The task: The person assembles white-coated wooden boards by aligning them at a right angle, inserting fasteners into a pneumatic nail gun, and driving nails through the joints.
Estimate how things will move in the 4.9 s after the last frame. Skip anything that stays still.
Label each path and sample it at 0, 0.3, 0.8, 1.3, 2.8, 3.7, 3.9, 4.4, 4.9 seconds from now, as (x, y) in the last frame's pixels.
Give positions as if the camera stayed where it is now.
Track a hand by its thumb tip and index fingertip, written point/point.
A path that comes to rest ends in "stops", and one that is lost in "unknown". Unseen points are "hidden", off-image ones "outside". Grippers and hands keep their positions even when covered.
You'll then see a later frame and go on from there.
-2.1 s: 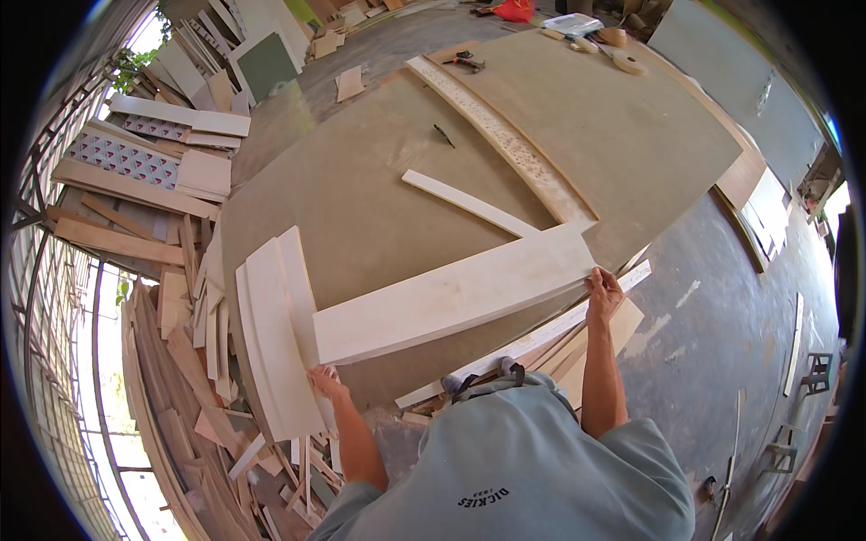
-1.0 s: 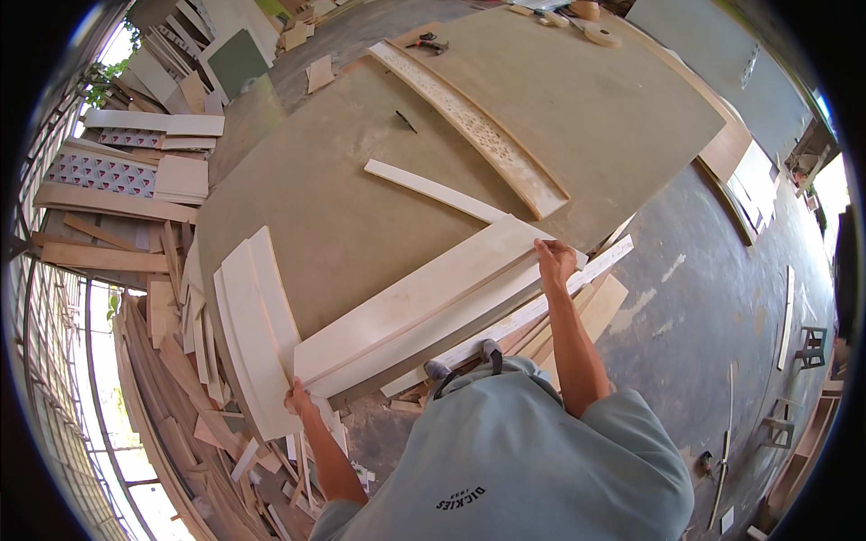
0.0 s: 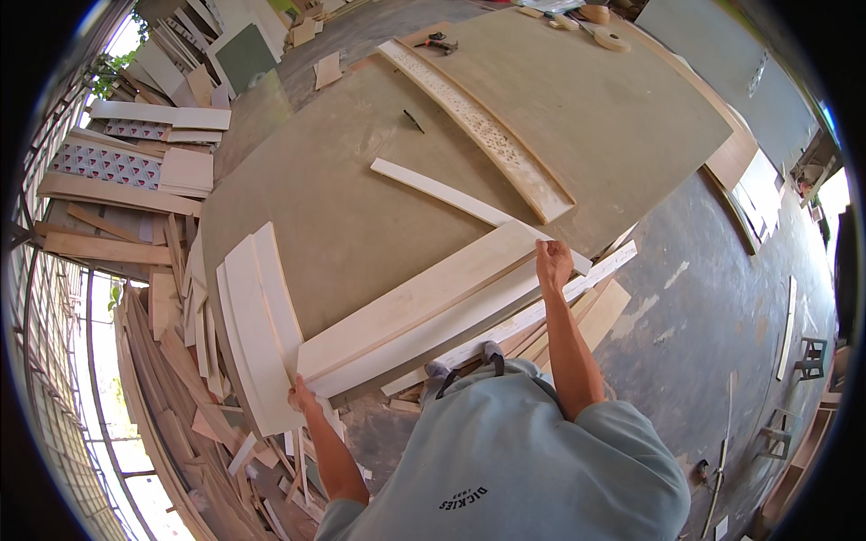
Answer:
wide white-coated board: (422, 296) (405, 301) stops
orange pneumatic nail gun: hidden hidden hidden (527, 535) (518, 534) outside outside outside outside
left hand: (296, 372)/(301, 383) (291, 379)/(291, 390) (395, 321)/(380, 304) (447, 381)/(447, 372) (415, 450)/(412, 445) outside outside outside outside
right hand: (539, 240)/(545, 246) (559, 248)/(556, 258) (552, 415)/(551, 419) (441, 495)/(441, 495) (503, 520)/(503, 521) outside outside outside outside

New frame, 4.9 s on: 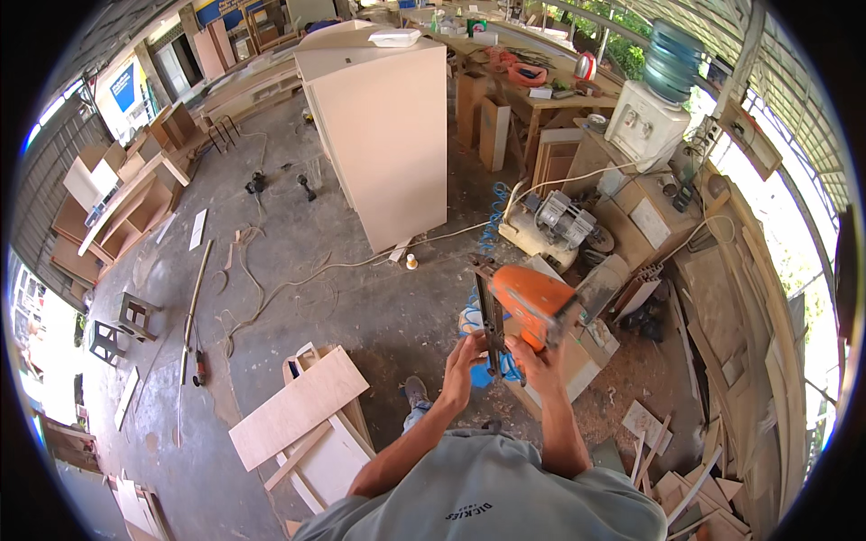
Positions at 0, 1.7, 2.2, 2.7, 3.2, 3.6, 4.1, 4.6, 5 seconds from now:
orange pneumatic nail gun: (525, 311) (520, 152) (554, 161) (546, 193) (383, 229) (338, 276) (366, 397) (430, 522) outside
blue coiled air hose: (490, 354) (506, 123) (533, 106) (546, 105) (495, 115) (436, 140) (480, 248) (535, 434) outside
gray strip of nails: hidden hidden hidden (545, 87) (581, 162) (400, 247) (414, 424) (463, 534) hidden
left hand: (467, 337)/(486, 333) (497, 126)/(497, 127) (544, 110)/(548, 106) (538, 82)/(539, 85) (573, 157)/(580, 160) (411, 239)/(411, 247) (430, 415)/(427, 426) (457, 517)/(468, 539) outside
right hand: (512, 335)/(517, 327) (511, 177)/(519, 182) (536, 172)/(543, 175) (537, 175)/(549, 192) (406, 188)/(411, 219) (352, 249)/(355, 284) (387, 375)/(389, 405) (442, 506)/(446, 512) outside

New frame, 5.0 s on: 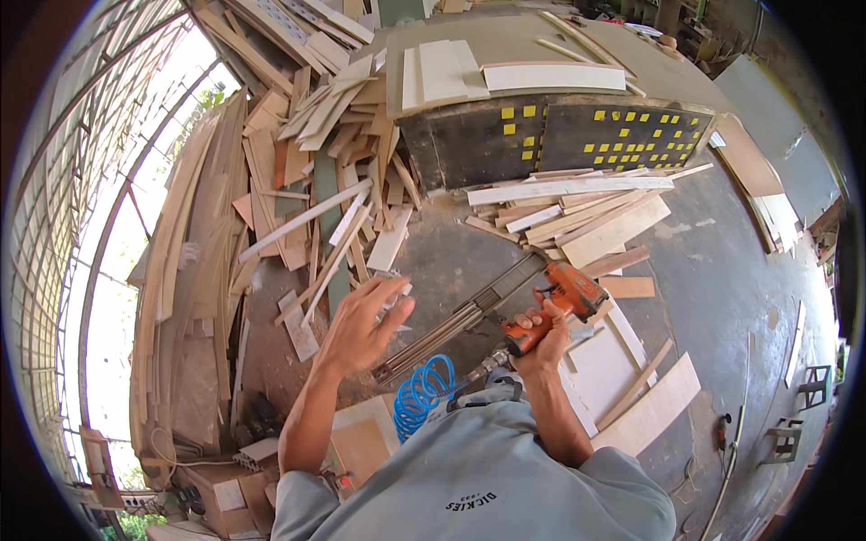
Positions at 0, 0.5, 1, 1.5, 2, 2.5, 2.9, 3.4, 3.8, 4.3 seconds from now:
wide white-coated board: (555, 64) (555, 64) (555, 64) (555, 64) (555, 64) (555, 64) (555, 64) (555, 64) (555, 64) (557, 86)
orange pneumatic nail gun: (541, 300) (552, 201) (545, 140) (530, 110) (538, 87) (557, 68) (553, 75) (576, 40) (629, 71) (665, 101)
blue coiled air hose: (421, 398) (445, 262) (436, 166) (448, 132) (479, 107) (519, 90) (523, 105) (522, 47) (547, 72) (598, 100)
left hand: (413, 304)/(407, 280) (510, 267)/(497, 254) (496, 156)/(491, 152) (436, 120)/(442, 131) (441, 96)/(454, 105) (480, 63)/(492, 69) (502, 115)/(506, 126) (458, 100)/(459, 104) (519, 50)/(516, 50) (582, 90)/(575, 83)
right hand: (547, 302)/(537, 290) (557, 211)/(549, 201) (551, 156)/(547, 151) (532, 128)/(528, 126) (537, 105)/(532, 103) (553, 90)/(542, 86) (550, 95)/(544, 95) (576, 56)/(574, 53) (628, 82)/(629, 85) (667, 110)/(666, 113)

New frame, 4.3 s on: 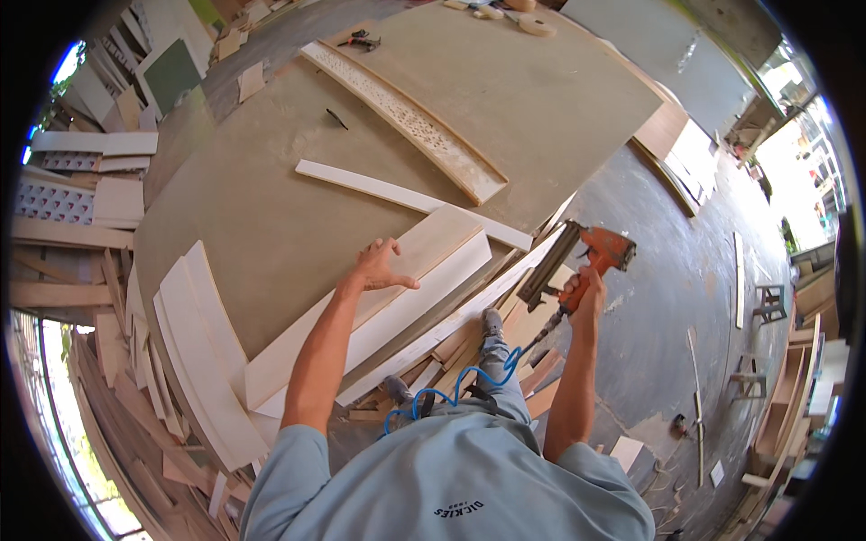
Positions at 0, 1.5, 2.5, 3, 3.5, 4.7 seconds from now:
narrow white-coated board: (392, 319) hidden (399, 336) (402, 332) (400, 332) (395, 328)
orange pneumatic nail gun: (585, 261) (543, 176) stops
blue coiled air hose: (453, 392) (489, 324) stops
left hand: (413, 288)/(395, 254) (419, 313)/(402, 279) (427, 311)/(407, 276) (428, 311)/(411, 269) (429, 308)/(411, 269) (425, 309)/(403, 273)
right hand: (584, 268)/(581, 269) (502, 256)/(490, 239) (487, 264)/(482, 250) (492, 263)/(489, 254) stops

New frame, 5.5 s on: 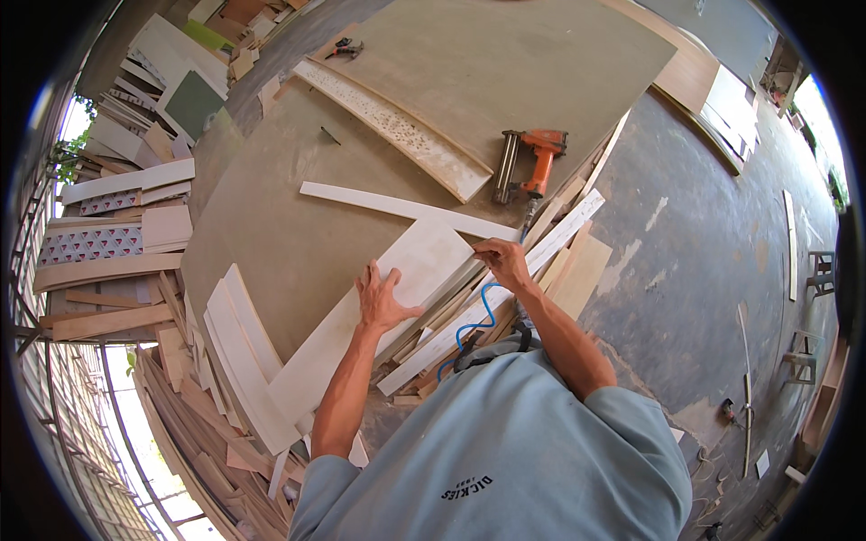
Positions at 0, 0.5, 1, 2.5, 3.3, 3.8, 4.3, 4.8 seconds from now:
left hand: (417, 308)/(396, 282) (418, 308)/(396, 282) (417, 308)/(396, 282) (424, 309)/(402, 263) stops

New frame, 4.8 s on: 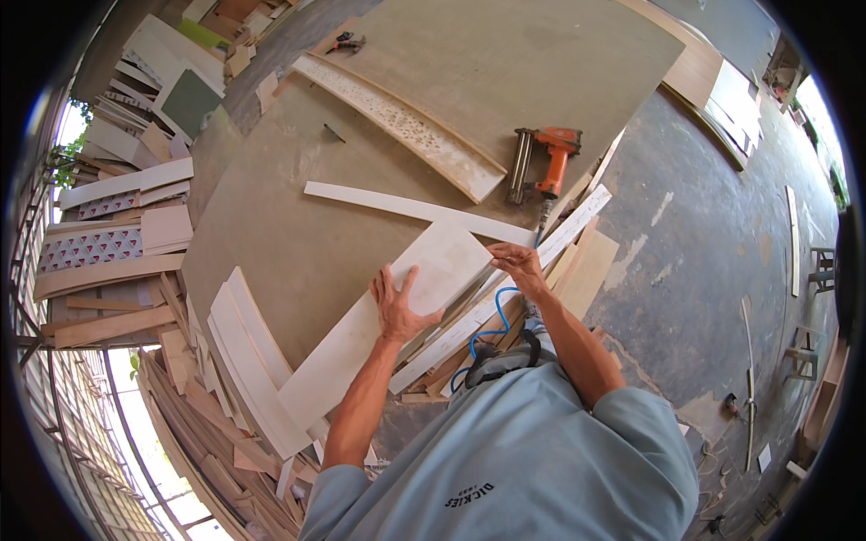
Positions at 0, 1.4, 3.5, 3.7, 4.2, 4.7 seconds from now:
orange pneumatic nail gun: (548, 158) (544, 163) (534, 272) stops
blue coiled air hose: (487, 333) (501, 320) (510, 394) stops
right hand: (492, 262)/(490, 255) (543, 176)/(556, 177) (540, 292)/(537, 285) (541, 291)/(537, 282) stops

